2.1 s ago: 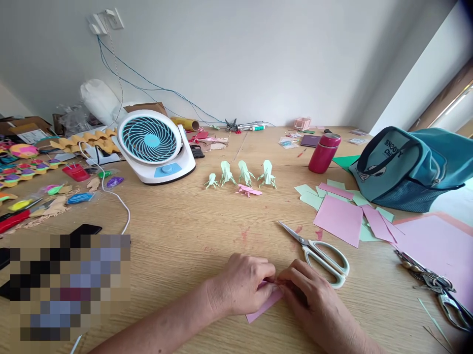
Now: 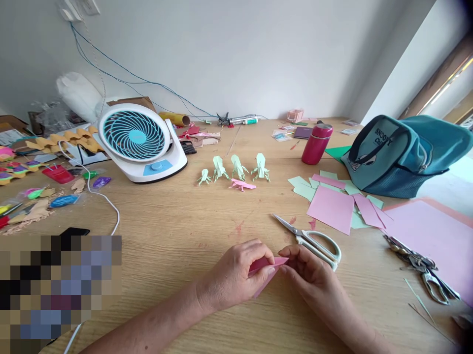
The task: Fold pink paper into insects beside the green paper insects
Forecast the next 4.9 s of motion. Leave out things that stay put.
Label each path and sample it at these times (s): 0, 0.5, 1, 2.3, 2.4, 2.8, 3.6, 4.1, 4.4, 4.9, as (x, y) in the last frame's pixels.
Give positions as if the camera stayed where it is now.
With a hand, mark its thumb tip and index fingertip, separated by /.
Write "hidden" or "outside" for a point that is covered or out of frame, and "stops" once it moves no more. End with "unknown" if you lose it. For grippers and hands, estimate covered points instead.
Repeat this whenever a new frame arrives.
left hand: (275, 264)/(274, 269) (275, 264)/(281, 268) (276, 264)/(286, 269) (264, 268)/(270, 276) (263, 268)/(268, 276) (271, 271)/(268, 272) (276, 269)/(275, 271) (275, 268)/(282, 270) stops
right hand: (280, 263)/(278, 258) (279, 264)/(280, 265) (278, 265)/(280, 265) (278, 267)/(278, 277) (278, 267)/(278, 278) (277, 265)/(276, 275) (280, 265)/(277, 269) stops

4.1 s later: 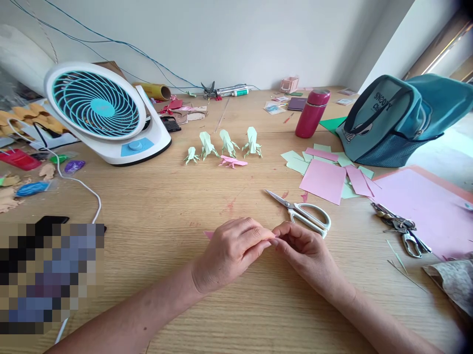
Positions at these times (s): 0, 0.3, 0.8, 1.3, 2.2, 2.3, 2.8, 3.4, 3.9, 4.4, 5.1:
folded pink paper triangle: (251, 241) (251, 240) (250, 244) (249, 242) (212, 232) (212, 232) (213, 230) (208, 226) (207, 229) (207, 229) (235, 234)
left hand: (266, 242)/(273, 242) (267, 240)/(274, 241) (267, 240)/(272, 242) (267, 240)/(276, 241) (266, 244)/(266, 248) (266, 245)/(266, 248) (264, 244)/(262, 252) (267, 241)/(265, 245) (266, 242)/(267, 246) (266, 240)/(265, 245) (267, 244)/(262, 247)
right hand: (270, 242)/(269, 240) (270, 241)/(270, 241) (271, 240)/(271, 242) (270, 241)/(270, 243) (273, 239)/(275, 248) (273, 240)/(276, 250) (274, 243)/(278, 252) (275, 244)/(270, 247) (274, 242)/(274, 249) (273, 241)/(271, 246) (275, 240)/(277, 246)

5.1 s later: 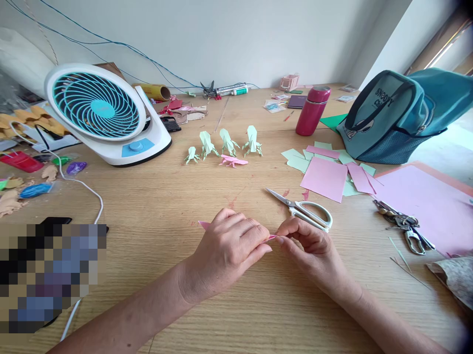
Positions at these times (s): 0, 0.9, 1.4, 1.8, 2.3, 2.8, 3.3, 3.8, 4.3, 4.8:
folded pink paper triangle: (236, 233) (254, 237) (264, 237) (271, 241) (270, 241) (265, 241) (261, 241) (260, 241) (262, 242) (264, 236)
left hand: (268, 242)/(263, 246) (270, 238)/(254, 244) (269, 237)/(264, 237) (269, 243)/(266, 248) (272, 244)/(267, 248) (270, 239)/(262, 245) (272, 244)/(264, 245) (260, 237)/(256, 246) (275, 243)/(260, 246) (253, 228)/(248, 237)

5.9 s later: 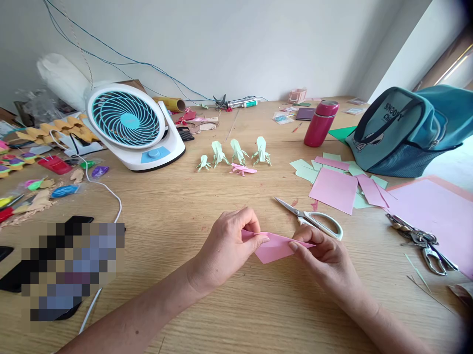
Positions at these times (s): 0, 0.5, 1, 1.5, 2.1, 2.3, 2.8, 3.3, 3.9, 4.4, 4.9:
folded pink paper triangle: (273, 246) (270, 249) (269, 260) (269, 262) (269, 263) (268, 263) (270, 266) (270, 268) (271, 260) (271, 258) (275, 253)
left hand: (264, 236)/(260, 235) (265, 241)/(264, 249) (265, 246)/(270, 255) (272, 251)/(271, 260) (273, 253)/(267, 260) (275, 252)/(269, 261) (272, 255)/(267, 263) (272, 259)/(269, 258) (277, 253)/(270, 258) (276, 253)/(271, 256) (276, 250)/(263, 257)
right hand: (289, 242)/(297, 253) (285, 244)/(289, 253) (279, 252)/(291, 266) (279, 257)/(285, 269) (278, 256)/(285, 271) (276, 261)/(286, 273) (277, 258)/(282, 273) (276, 260)/(283, 276) (277, 255)/(286, 268) (278, 254)/(284, 268) (283, 248)/(285, 262)

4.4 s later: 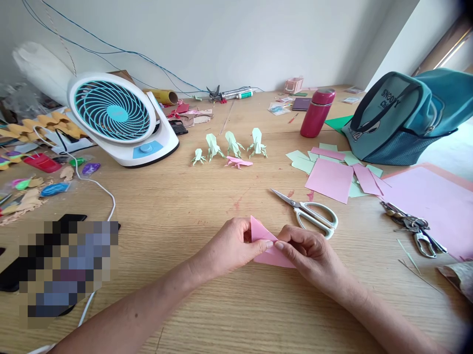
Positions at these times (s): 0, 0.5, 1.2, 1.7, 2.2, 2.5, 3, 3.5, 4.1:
folded pink paper triangle: (267, 248) (271, 243) (270, 245) (269, 239) (266, 233) (263, 234) (264, 225) (260, 215) (247, 200)
left hand: (272, 243)/(267, 247) (272, 240)/(259, 247) (279, 242)/(262, 252) (277, 240)/(265, 249) (267, 236)/(266, 238) (273, 243)/(266, 247) (266, 229)/(263, 233) (257, 211)/(253, 225) (241, 197)/(237, 203)
right hand: (273, 244)/(280, 257) (278, 237)/(280, 251) (276, 239)/(278, 254) (271, 247)/(284, 258) (275, 242)/(284, 254) (274, 244)/(281, 255) (277, 237)/(285, 248) (281, 231)/(287, 245) (288, 221)/(296, 249)

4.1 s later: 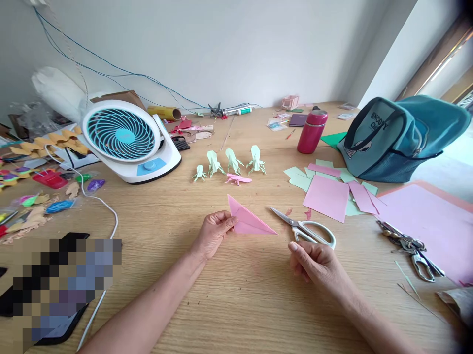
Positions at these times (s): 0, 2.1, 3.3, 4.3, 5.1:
folded pink paper triangle: (246, 220) (243, 224) (252, 230) (249, 238) (254, 240)
left hand: (240, 218)/(236, 223) (232, 218)/(235, 226) (228, 215)/(245, 218) (239, 233)/(251, 237) (252, 236)/(251, 246)
right hand: (286, 243)/(295, 272) (293, 218)/(293, 206) (260, 234)/(268, 237) (259, 241)/(272, 247) (256, 239)/(261, 243)

